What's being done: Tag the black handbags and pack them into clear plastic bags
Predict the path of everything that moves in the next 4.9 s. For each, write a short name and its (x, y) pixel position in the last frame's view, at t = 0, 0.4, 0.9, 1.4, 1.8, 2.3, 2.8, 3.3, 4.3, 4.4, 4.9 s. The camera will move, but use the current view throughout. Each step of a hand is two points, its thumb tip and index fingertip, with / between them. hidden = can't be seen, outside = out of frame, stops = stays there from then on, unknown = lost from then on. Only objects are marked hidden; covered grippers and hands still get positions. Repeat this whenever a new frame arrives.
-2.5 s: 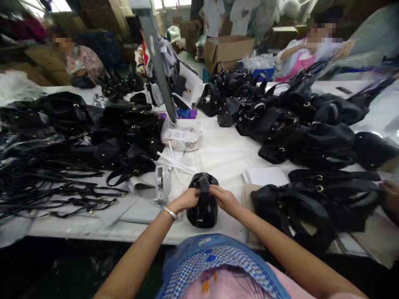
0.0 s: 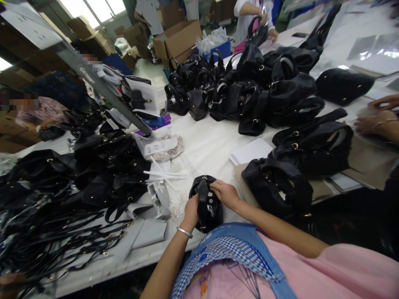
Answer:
left hand: (204, 200)/(205, 198) (204, 197)/(206, 195) (203, 195)/(205, 196) (194, 202)/(197, 203) (197, 225)/(198, 212) (198, 226)/(202, 224) (196, 228)/(203, 218) (195, 205)/(199, 200) (204, 229)/(203, 221) (201, 227)/(200, 221) (205, 225)/(207, 219)
right hand: (212, 188)/(209, 188) (210, 191)/(211, 193) (215, 193)/(211, 191) (212, 206)/(203, 204) (205, 206)/(198, 205) (213, 210)/(202, 208) (209, 220)/(201, 212) (211, 215)/(199, 211) (208, 211)/(202, 211) (207, 211)/(200, 210) (210, 219)/(203, 214)

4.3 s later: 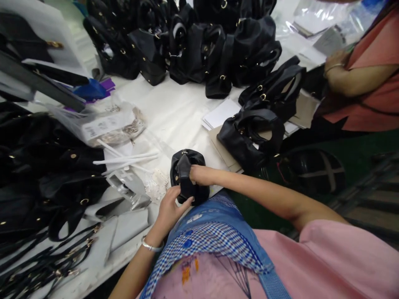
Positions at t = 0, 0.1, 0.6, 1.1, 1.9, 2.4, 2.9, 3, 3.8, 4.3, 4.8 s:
black handbag: (189, 176) (191, 176) (197, 177) (193, 180) (190, 182) (194, 180) (191, 178) (191, 178) (182, 181) (180, 179) (185, 179)
left hand: (192, 199)/(189, 192) (188, 199)/(185, 193) (192, 195)/(192, 189) (181, 196)/(181, 191) (188, 188)/(194, 186) (191, 180)/(190, 175) (188, 182)/(184, 174) (189, 181)/(186, 173) (179, 185)/(181, 175) (180, 181)/(171, 175) (185, 183)/(182, 177)
right hand: (192, 181)/(185, 183) (190, 181)/(182, 183) (196, 187)/(187, 186) (195, 190)/(194, 188) (202, 184)/(195, 173) (202, 179)/(201, 176) (201, 179)/(201, 177) (200, 179)/(199, 177) (196, 183)/(192, 180) (196, 181)/(187, 181) (197, 186)/(188, 180)

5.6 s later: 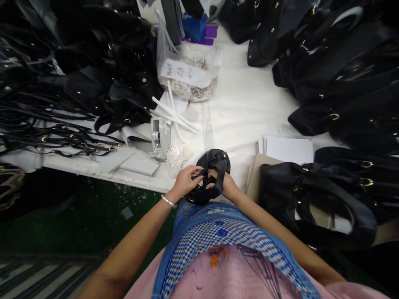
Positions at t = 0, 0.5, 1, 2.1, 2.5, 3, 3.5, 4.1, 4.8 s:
black handbag: (210, 175) (207, 177) (221, 169) (211, 178) (211, 178) (211, 178) (211, 178) (212, 178) (214, 171)
white foam strip: hidden hidden hidden (189, 134) (180, 202) (192, 181) (219, 167) (220, 162) (229, 157)
left hand: (203, 177)/(205, 170) (205, 160)/(207, 150) (221, 153)/(224, 141) (195, 141)/(197, 135) (211, 170)/(218, 156) (220, 161)/(230, 157) (217, 161)/(230, 152) (227, 166)/(230, 158) (226, 167)/(233, 166)

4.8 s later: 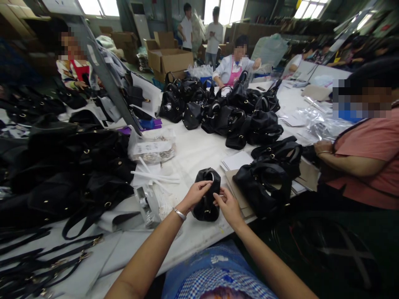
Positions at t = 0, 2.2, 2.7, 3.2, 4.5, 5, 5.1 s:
black handbag: (206, 195) (222, 138) stops
black handbag: (193, 115) (195, 107) (192, 116) (193, 136) (204, 211) (206, 214) (206, 214)
left hand: (212, 184)/(215, 183) (217, 155)/(218, 156) unknown
right hand: (215, 193)/(216, 189) (208, 94)/(207, 99) (197, 103)/(196, 105) (193, 138)/(196, 130) (219, 210)/(220, 201) (224, 217)/(223, 213) (224, 219)/(225, 215)

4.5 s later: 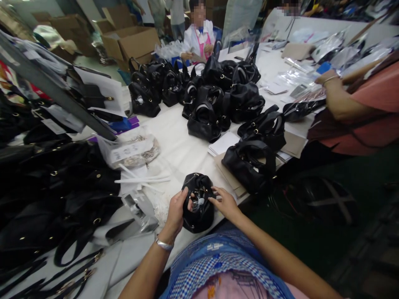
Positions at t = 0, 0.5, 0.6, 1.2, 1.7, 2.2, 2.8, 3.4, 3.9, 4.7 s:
black handbag: (198, 202) (201, 207) (201, 206) (202, 192) (202, 195) (195, 189) (197, 192) (195, 192) (200, 199) (201, 195)
left hand: (188, 189)/(195, 196) (190, 183)/(194, 193) (191, 183)/(195, 195) (209, 193)/(211, 183) (202, 189)/(203, 195) (205, 202)/(206, 192) (206, 198)/(207, 194) (202, 210)/(204, 200) (196, 216)/(202, 213) (188, 214)/(178, 199)
right hand: (211, 199)/(211, 189) (214, 205)/(215, 201) (215, 208)/(216, 203) (221, 193)/(215, 184) (217, 180)/(209, 178) (209, 192)/(206, 193) (211, 200)/(216, 183) (219, 200)/(211, 188) (213, 206)/(212, 205) (187, 208)/(187, 207)

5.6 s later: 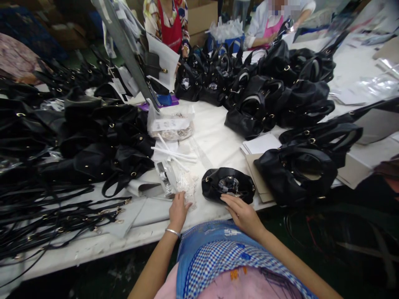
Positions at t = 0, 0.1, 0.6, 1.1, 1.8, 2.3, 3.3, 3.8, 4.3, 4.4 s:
black handbag: (228, 185) (228, 185) (228, 185) (228, 185) (228, 185) (228, 185) (226, 186) (222, 186) stops
white hang tag with string: hidden hidden (189, 203) (200, 202) (210, 214) (215, 207) (226, 193) (215, 185) (218, 204) (220, 205)
left hand: (189, 202)/(186, 193) (189, 202)/(185, 192) (184, 198)/(183, 198) (192, 200)/(192, 198) (205, 206)/(204, 210) (214, 207)/(213, 211) (208, 183)/(208, 177) (206, 182)/(208, 175) (198, 184)/(200, 183) (197, 184)/(199, 183)
right hand: (229, 207)/(220, 197) (229, 211)/(219, 204) (218, 214)/(212, 212) (201, 206)/(198, 199) (220, 219)/(215, 201) (215, 215)/(212, 215) (224, 194)/(223, 195) (212, 183)/(212, 184) (212, 197)/(210, 186) (214, 200)/(212, 188)

